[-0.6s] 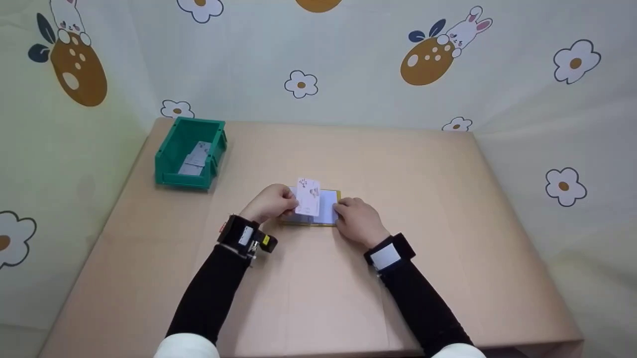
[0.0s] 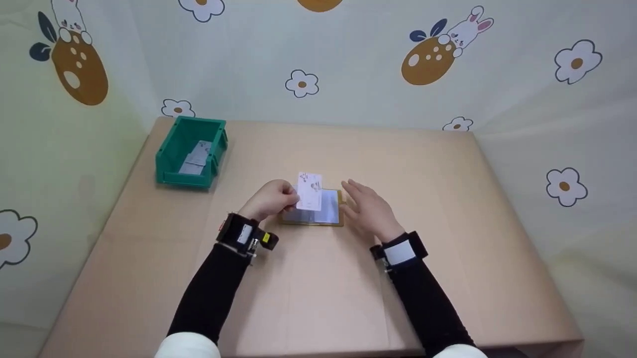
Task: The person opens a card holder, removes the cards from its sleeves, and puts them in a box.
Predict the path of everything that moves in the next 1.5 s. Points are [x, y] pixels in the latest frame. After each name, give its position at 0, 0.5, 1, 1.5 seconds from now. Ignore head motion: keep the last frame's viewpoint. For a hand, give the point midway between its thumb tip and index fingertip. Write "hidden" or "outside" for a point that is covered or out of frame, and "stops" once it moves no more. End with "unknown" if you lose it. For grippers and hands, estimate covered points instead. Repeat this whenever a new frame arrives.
white card with cartoon print: [310, 192] [325, 194] [288, 171] [193, 159]
left hand: [293, 204] [308, 206] [274, 190] [184, 175]
right hand: [338, 198] [330, 203] [339, 188] [362, 181]

